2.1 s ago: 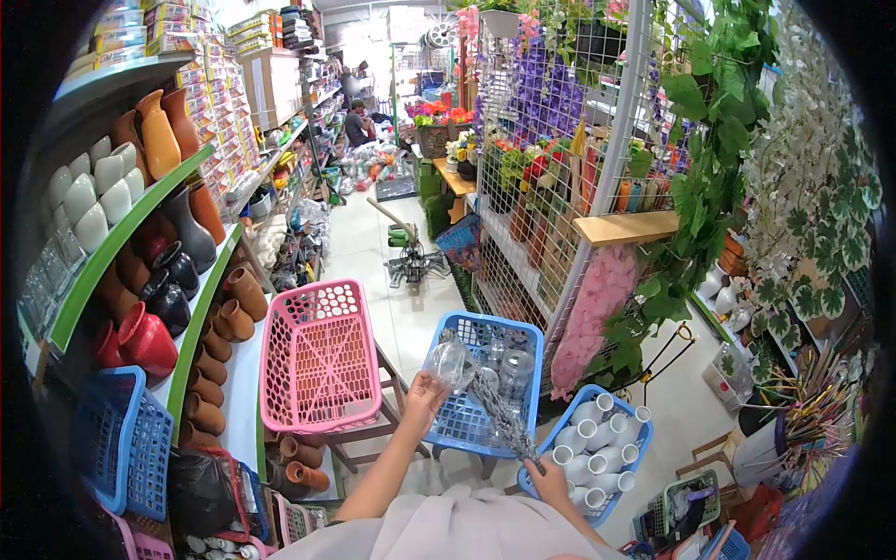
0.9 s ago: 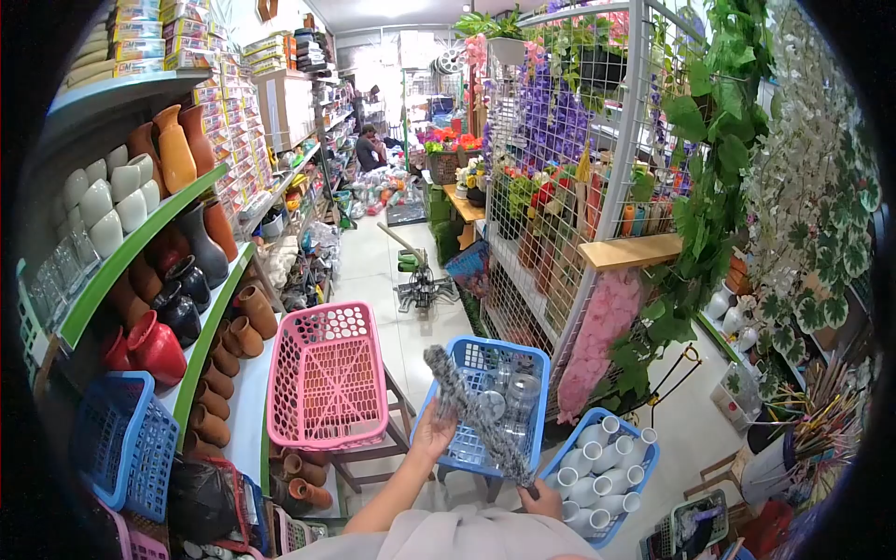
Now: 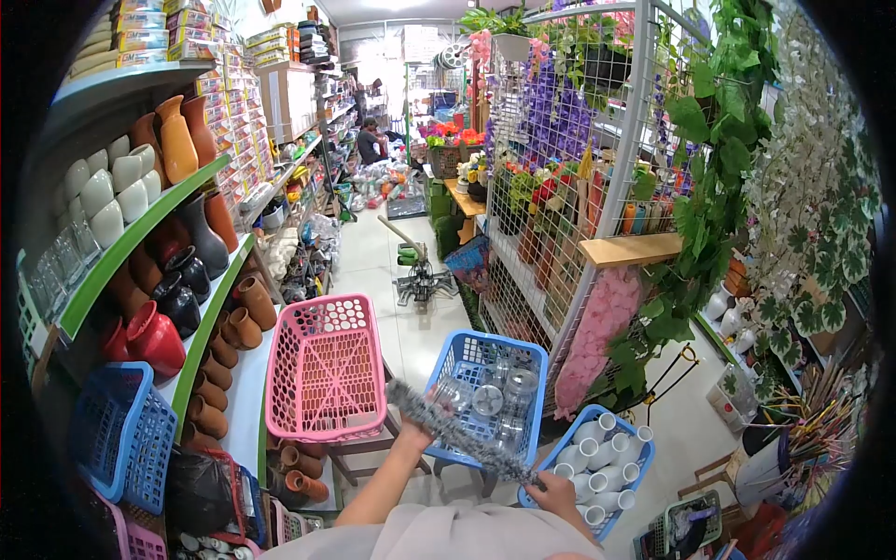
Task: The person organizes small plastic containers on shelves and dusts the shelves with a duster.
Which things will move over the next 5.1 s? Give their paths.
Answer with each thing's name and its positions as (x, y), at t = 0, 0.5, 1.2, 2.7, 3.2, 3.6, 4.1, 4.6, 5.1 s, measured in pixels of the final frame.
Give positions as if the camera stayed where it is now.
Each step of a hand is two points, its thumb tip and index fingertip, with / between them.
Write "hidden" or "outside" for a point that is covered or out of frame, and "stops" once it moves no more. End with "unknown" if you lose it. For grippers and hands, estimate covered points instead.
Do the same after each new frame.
gray fluffy duster: (461, 438) (491, 414) (480, 413) (469, 413) stops
small clear plastic jar: (431, 405) (437, 374) (424, 359) (272, 465) hidden hidden hidden hidden hidden
left hand: (421, 393)/(438, 389) (419, 376)/(436, 367) (406, 359)/(428, 352) (296, 488)/(239, 448) unknown
right hand: (526, 487)/(540, 483) (528, 483)/(537, 481) (529, 479)/(540, 477) (315, 454)/(309, 437) (118, 525)/(98, 491) unknown

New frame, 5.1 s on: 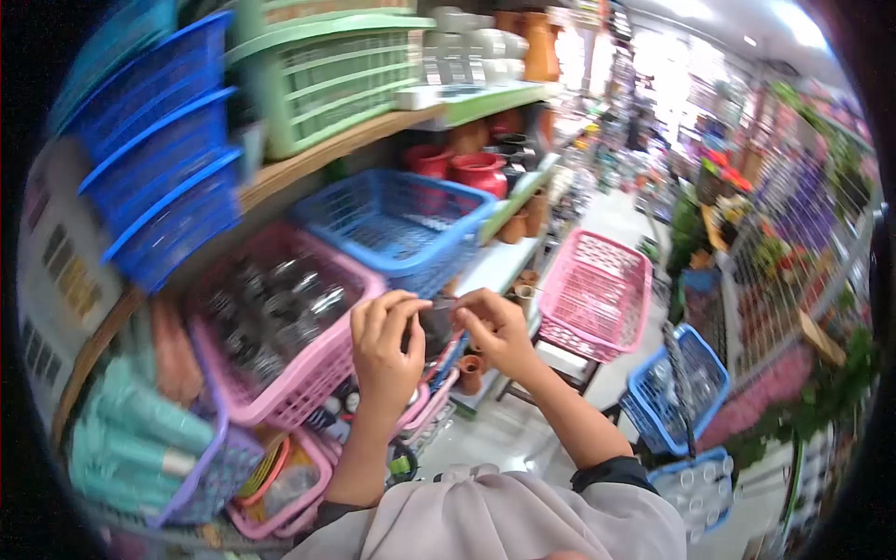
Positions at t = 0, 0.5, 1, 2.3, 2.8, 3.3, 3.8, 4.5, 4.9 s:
gray fluffy duster: (682, 388) (682, 388) (680, 374) (707, 423) (695, 413) (686, 414) (693, 409) (699, 407) (692, 406)
small clear plastic jar: hidden hidden hidden (662, 399) (692, 358) (699, 349) (695, 353) (693, 358) (680, 331)
left hand: (414, 320)/(423, 306) (649, 353)/(658, 348) (676, 397)/(676, 394) (673, 411)/(659, 402) (692, 339)/(695, 345) (696, 332)/(702, 339) (696, 339)/(698, 342) (692, 363)/(690, 339) (670, 317)/(684, 318)
right hand: (460, 316)/(458, 310) (682, 371)/(678, 372) (682, 427)/(693, 423) (693, 473)/(694, 478) (697, 468)/(701, 468) (692, 472)/(697, 471) (695, 468)/(699, 469) (705, 463)/(707, 466) (695, 460)/(696, 462)

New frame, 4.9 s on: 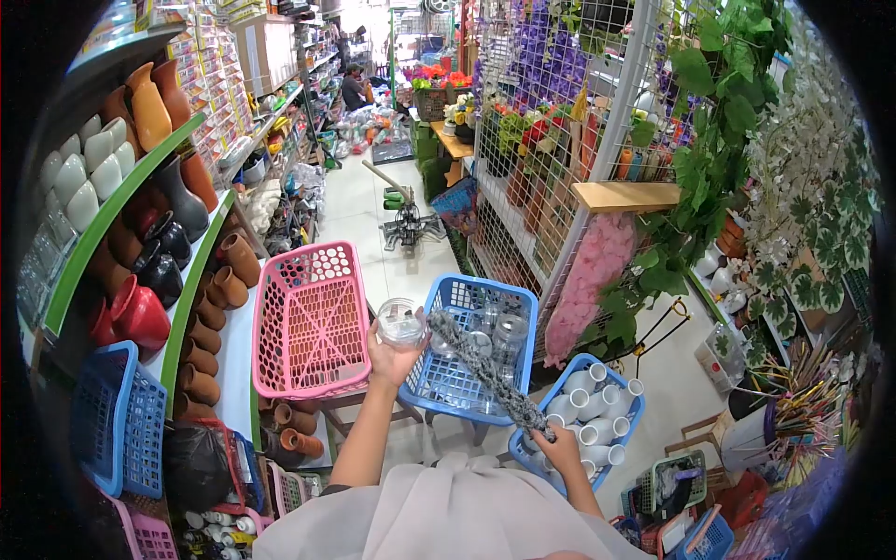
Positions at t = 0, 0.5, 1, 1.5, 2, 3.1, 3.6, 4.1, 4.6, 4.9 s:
gray fluffy duster: (490, 374) (481, 367) (467, 365) (460, 353) (467, 346) (442, 390) stops
small clear plastic jar: (400, 323) (408, 324) (415, 337) (419, 335) (429, 340) (350, 406) (257, 546) hidden hidden hidden
left hand: (374, 320)/(398, 303) (386, 320)/(400, 307) (397, 328)/(412, 316) (392, 332)/(436, 328) (402, 337)/(445, 336) (331, 418)/(344, 403) outside/(248, 537) unknown
right hand: (532, 434)/(539, 428) (521, 434)/(527, 427) (513, 432)/(524, 425) (505, 421)/(516, 412) (506, 416)/(517, 406) (415, 417)/(417, 387) (274, 545)/(247, 529) unknown

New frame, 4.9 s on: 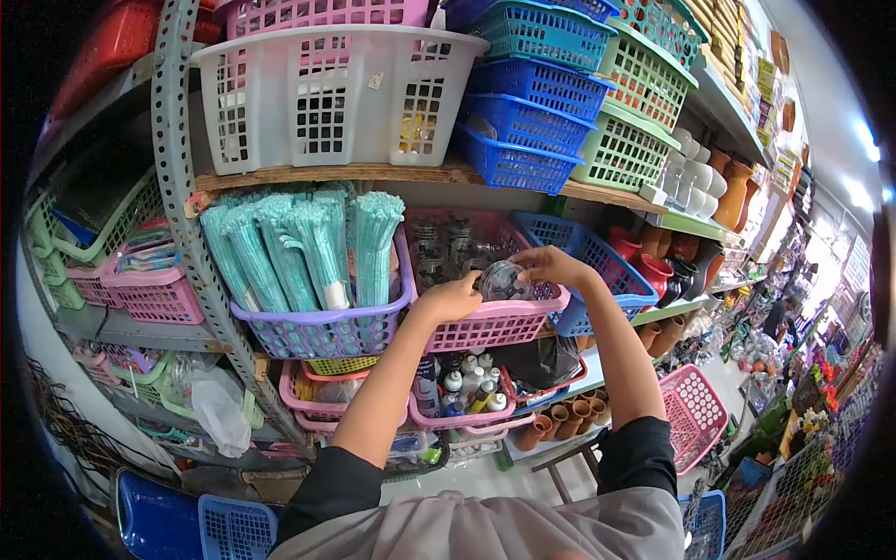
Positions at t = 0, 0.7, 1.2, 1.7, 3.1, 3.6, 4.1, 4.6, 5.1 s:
gray fluffy duster: (692, 515) (692, 515) (692, 515) (692, 515) (692, 515) (691, 524) (706, 528) outside outside
left hand: (476, 296)/(475, 273) (477, 295)/(474, 280) (477, 295)/(481, 287) (480, 296)/(484, 288) (657, 421)/(662, 405) (692, 503)/(697, 500) (677, 534)/(677, 533) outside/(658, 554) outside/(660, 551)
right hand: (518, 280)/(508, 262) (520, 299)/(508, 291) (489, 302)/(513, 300) (485, 297)/(506, 304) (650, 455)/(648, 462) outside outside outside outside

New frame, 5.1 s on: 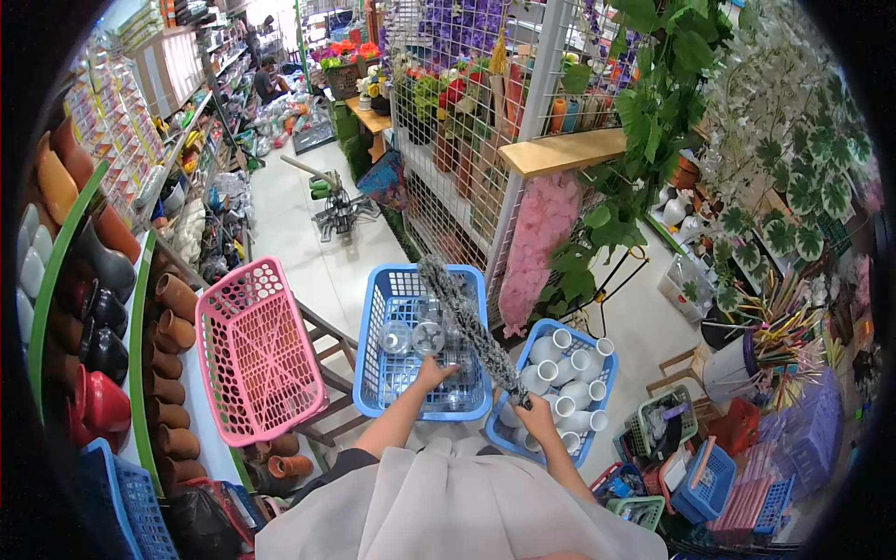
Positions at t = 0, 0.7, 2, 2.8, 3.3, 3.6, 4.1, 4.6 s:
gray fluffy duster: (472, 329) (448, 361) (454, 357) (446, 338) (424, 372) (436, 347) (448, 343) (434, 352)
small clear plastic jar: (445, 364) (396, 346) (375, 334) (386, 337) (382, 338) (389, 344) (377, 335) (368, 342)
left hand: (458, 366)/(437, 357) (384, 342)/(394, 337) (376, 346)/(367, 322) (365, 336)/(380, 321) (371, 339)/(386, 324) (372, 341)/(387, 326) (360, 349)/(379, 328) (347, 338)/(373, 324)
right hand: (514, 407)/(519, 401) (502, 410)/(516, 411) (519, 407)/(536, 403) (506, 401)/(512, 405) (498, 418)/(509, 406) (496, 410)/(507, 402) (503, 402)/(518, 405) (491, 414)/(502, 418)

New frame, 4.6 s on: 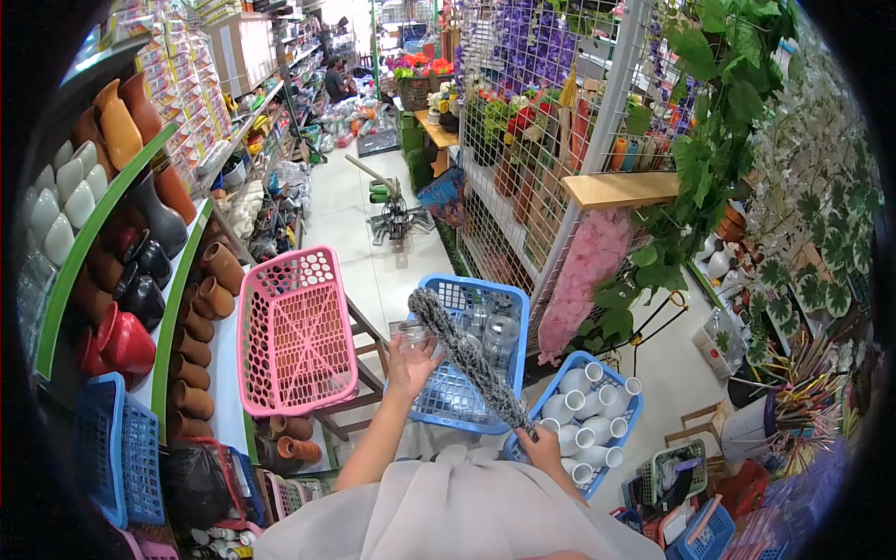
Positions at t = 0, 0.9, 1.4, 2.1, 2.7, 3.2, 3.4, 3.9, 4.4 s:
gray fluffy duster: (472, 361) (480, 363) (451, 356) (430, 379) stops
small clear plastic jar: (412, 340) (428, 358) (421, 378) (339, 436) outside hidden hidden hidden (134, 546)
left hand: (393, 332)/(419, 325) (410, 340)/(439, 337) (413, 371)/(420, 359) (316, 439)/(326, 418) outside unknown
right hand: (515, 430)/(525, 436) (526, 425)/(538, 424) (496, 398)/(511, 387) (369, 463)/(354, 419) outside/(226, 557) unknown

